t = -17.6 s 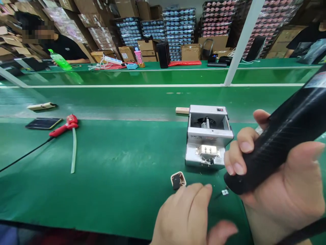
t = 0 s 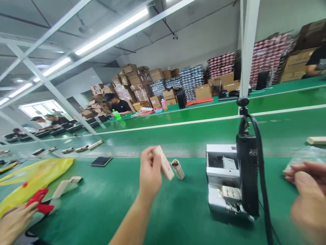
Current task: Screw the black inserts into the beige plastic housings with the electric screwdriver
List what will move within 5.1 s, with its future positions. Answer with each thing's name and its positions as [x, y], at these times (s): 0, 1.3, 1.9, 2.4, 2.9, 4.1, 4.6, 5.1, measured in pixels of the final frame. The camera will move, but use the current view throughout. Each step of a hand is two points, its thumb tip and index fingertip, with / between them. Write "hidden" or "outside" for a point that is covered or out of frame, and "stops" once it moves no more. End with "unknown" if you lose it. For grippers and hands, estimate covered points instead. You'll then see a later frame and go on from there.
black electric screwdriver: [248, 174] [251, 171] [307, 199] [269, 182] [235, 167] hidden hidden hidden
beige plastic housing with black insert: [164, 163] [192, 152] stops
beige plastic housing with black insert: [178, 169] [176, 168] [190, 209] outside outside stops
left hand: [157, 151]/[156, 146] [177, 169]/[171, 153] [195, 212]/[200, 199] outside outside outside outside outside/[230, 233]
right hand: [291, 165]/[298, 162] [241, 180]/[249, 166] outside/[297, 151] unknown

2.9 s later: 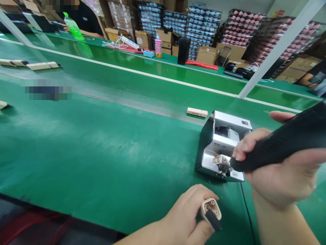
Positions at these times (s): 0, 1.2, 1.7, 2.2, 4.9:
left hand: [216, 227]/[218, 205] [218, 224]/[221, 209] [217, 224]/[220, 206] [223, 234]/[218, 194] unknown

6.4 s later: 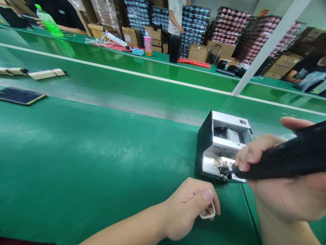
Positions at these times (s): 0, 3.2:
black electric screwdriver: [288, 157] [262, 230]
left hand: [216, 190]/[218, 219] [207, 185]/[213, 214]

